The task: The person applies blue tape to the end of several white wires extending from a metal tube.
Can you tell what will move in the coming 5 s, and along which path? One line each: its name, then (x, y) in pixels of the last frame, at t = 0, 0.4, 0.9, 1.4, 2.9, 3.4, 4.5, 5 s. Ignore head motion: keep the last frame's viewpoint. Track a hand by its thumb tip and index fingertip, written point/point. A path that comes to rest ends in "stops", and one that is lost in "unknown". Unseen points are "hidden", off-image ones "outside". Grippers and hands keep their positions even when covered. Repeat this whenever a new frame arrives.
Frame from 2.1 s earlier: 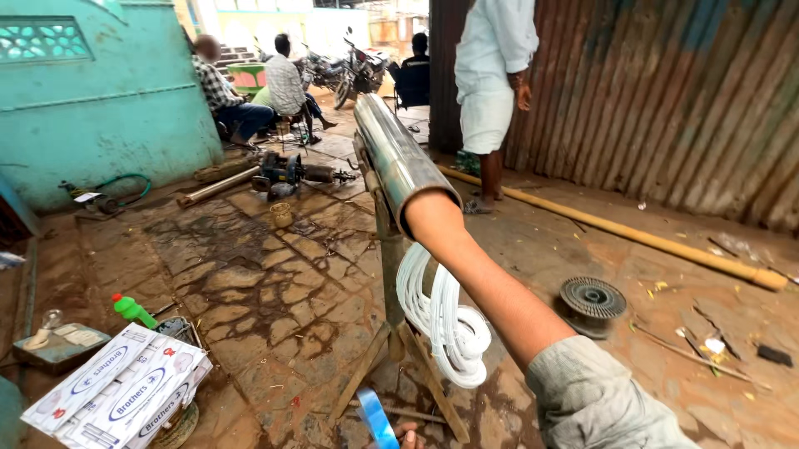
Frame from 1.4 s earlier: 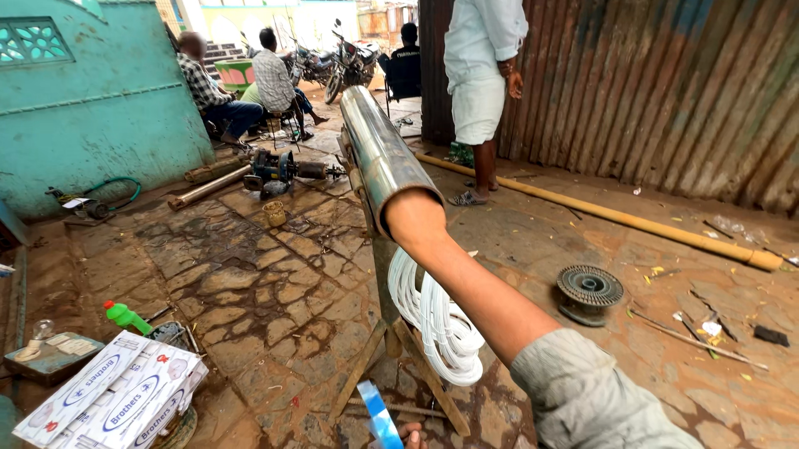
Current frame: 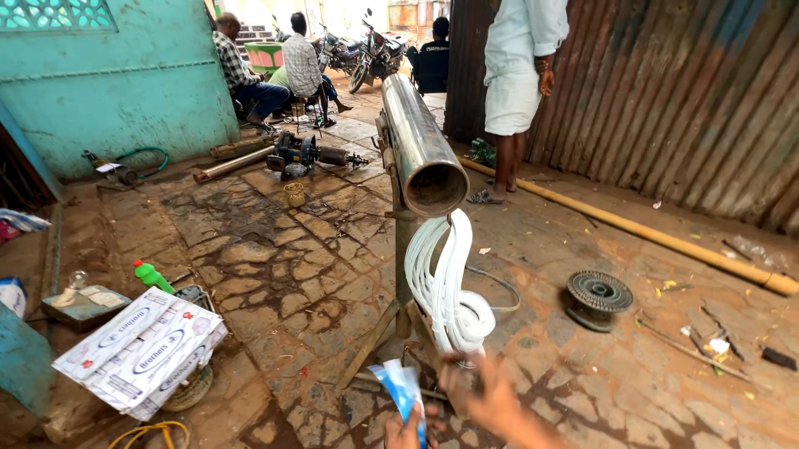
bundle of blue plastic strips: (407, 399) (429, 417) (425, 413) (416, 417) (382, 398) (385, 396) (389, 397) (391, 400)
translucent plastic strip: hidden (451, 402) (462, 430) (464, 432) hidden hidden hidden hidden
left hand: (414, 403)/(432, 409) (453, 420)/(455, 424) (447, 422)/(443, 422) (446, 426)/(442, 422) (408, 392)/(411, 388) (410, 389)/(412, 385) (414, 392)/(415, 391) (418, 392)/(419, 391)
right hand: (456, 369)/(457, 348) (459, 417)/(455, 417) (476, 429)/(473, 420) (468, 439)/(467, 421) unknown

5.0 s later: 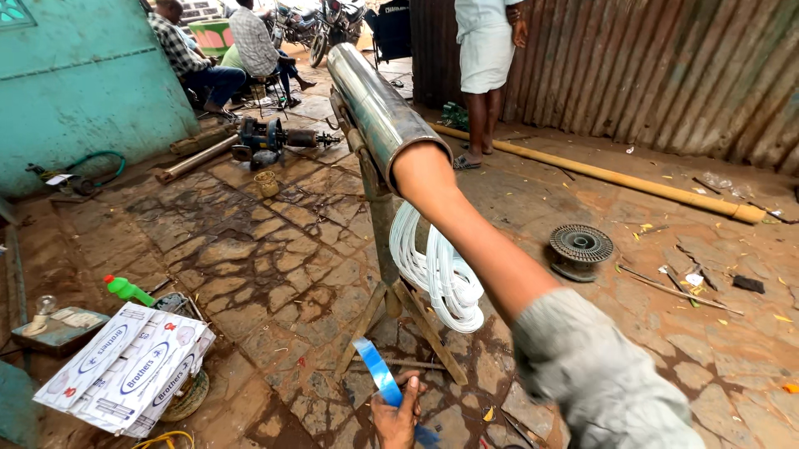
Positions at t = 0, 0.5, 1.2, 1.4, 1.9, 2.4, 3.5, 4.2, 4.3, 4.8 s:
bundle of blue plastic strips: (388, 388) (385, 377) (392, 375) (384, 376) (389, 378) (390, 381) (425, 413) (422, 439) (420, 442) (429, 435)
translucent plastic strip: hidden hidden hidden hidden hidden hidden (490, 351) (470, 439) outside (472, 448)
left hand: (414, 376)/(415, 374) (413, 369)/(413, 366) (418, 367)/(417, 367) (413, 367)/(411, 368) (413, 370)/(415, 369) (415, 375)/(417, 374) (459, 420)/(455, 414) outside/(456, 434) outside/(453, 443) outside

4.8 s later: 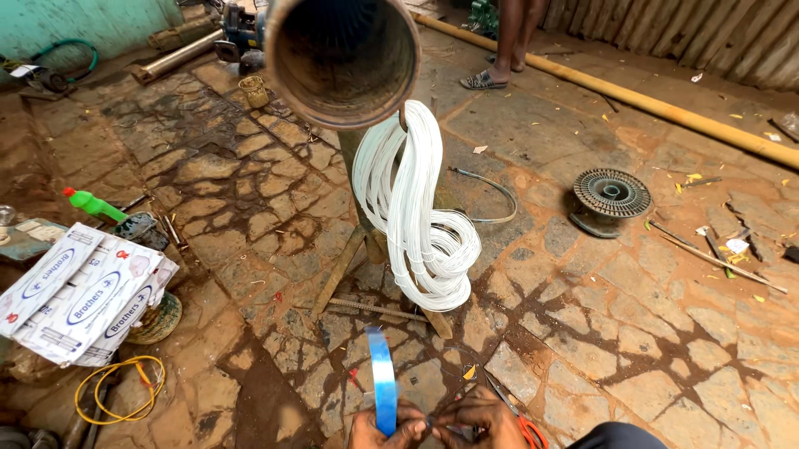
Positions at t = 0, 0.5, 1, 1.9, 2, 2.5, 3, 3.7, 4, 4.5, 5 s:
bundle of blue plastic strips: (386, 402) (335, 365) (313, 370) (312, 376) (308, 376) (311, 381) (313, 378) (312, 381) (315, 387) stops
translucent plastic strip: (432, 424) (432, 281) (441, 257) (457, 222) (444, 215) hidden hidden hidden hidden hidden hidden
left hand: (421, 423)/(420, 421) (370, 365)/(373, 350) (339, 357)/(347, 346) (339, 365)/(346, 353) (337, 367)/(344, 353) (338, 370)/(346, 355) (341, 370)/(350, 356) (340, 373)/(348, 360) stops
right hand: (439, 431)/(440, 416) (429, 288)/(435, 277) (381, 62)/(386, 51) (381, 65)/(383, 52) (383, 64)/(386, 51) (390, 62)/(392, 47) (381, 55)/(382, 38) (374, 59)/(372, 40) (375, 55)/(374, 34) stops

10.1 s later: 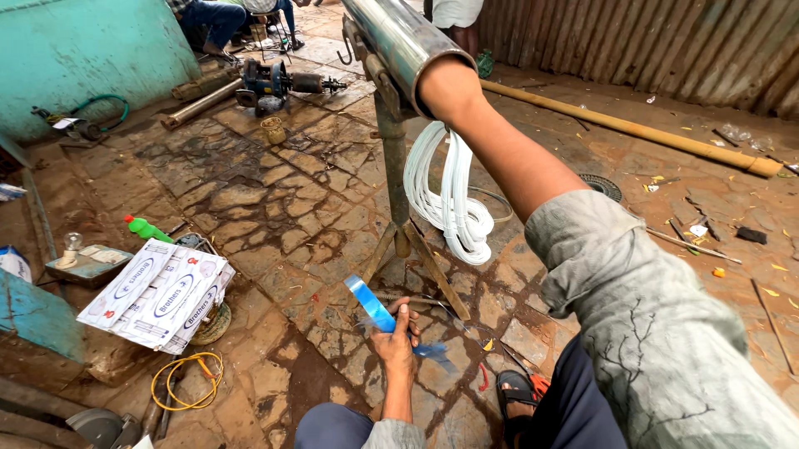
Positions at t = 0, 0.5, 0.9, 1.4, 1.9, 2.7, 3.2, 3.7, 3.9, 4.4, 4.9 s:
bundle of blue plastic strips: (382, 318) (388, 319) (406, 335) (436, 328) (434, 312) (430, 313) (424, 312) (394, 313) stops
translucent plastic strip: hidden hidden hidden (454, 308) (467, 314) (465, 319) (458, 323) (467, 243) hidden hidden hidden
left hand: (405, 307)/(406, 301) (411, 306)/(413, 301) (396, 308)/(412, 303) (456, 323)/(463, 331) (455, 313)/(456, 316) (462, 319)/(457, 318) (455, 321)/(449, 321) (426, 309)/(425, 302) (418, 306)/(419, 300) stops
right hand: (429, 87)/(432, 87) (425, 93)/(429, 94) (446, 117)/(439, 103) (456, 310)/(450, 315) (476, 310)/(475, 303) (472, 321)/(467, 318) (465, 327)/(462, 323) (461, 240)/(472, 237) (431, 113)/(438, 107) (424, 90)/(429, 83) (421, 87)/(425, 80)

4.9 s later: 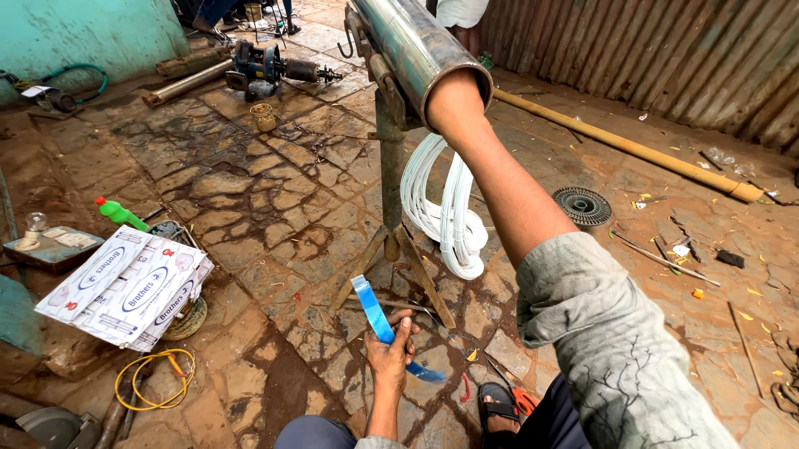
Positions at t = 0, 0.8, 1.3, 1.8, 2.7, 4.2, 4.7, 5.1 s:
translucent plastic strip: hidden (460, 228) (479, 211) (475, 187) hidden hidden hidden hidden
right hand: (427, 91)/(433, 84) (430, 93)/(436, 86) (436, 100)/(441, 93) (434, 99)/(440, 92) (424, 97)/(431, 90) (426, 97)/(431, 87) (422, 102)/(430, 90) (434, 109)/(443, 99)

